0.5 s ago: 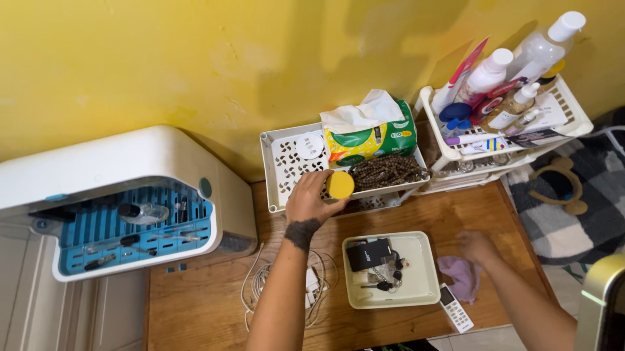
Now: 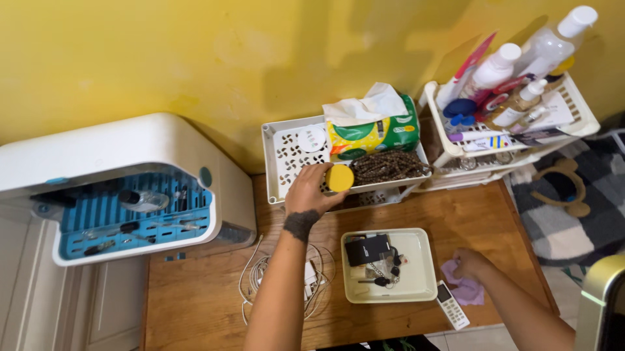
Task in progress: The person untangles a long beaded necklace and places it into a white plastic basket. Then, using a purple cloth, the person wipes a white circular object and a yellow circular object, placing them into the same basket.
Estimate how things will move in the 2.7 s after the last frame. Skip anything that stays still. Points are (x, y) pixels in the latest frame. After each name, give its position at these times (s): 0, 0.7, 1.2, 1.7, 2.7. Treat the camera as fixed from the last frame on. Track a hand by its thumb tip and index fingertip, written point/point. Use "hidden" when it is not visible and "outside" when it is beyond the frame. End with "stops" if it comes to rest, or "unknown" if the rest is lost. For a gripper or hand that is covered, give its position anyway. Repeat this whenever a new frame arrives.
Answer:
purple cloth: (465, 285) (423, 205) (327, 188) (312, 186) (317, 186)
left hand: (345, 191)/(330, 166) (345, 191)/(331, 166) (329, 201)/(321, 175) (318, 201)/(308, 171) (323, 196)/(314, 173)
right hand: (450, 278)/(449, 259) (432, 206)/(432, 184) (335, 207)/(332, 180) (324, 209)/(307, 188) (327, 199)/(311, 188)

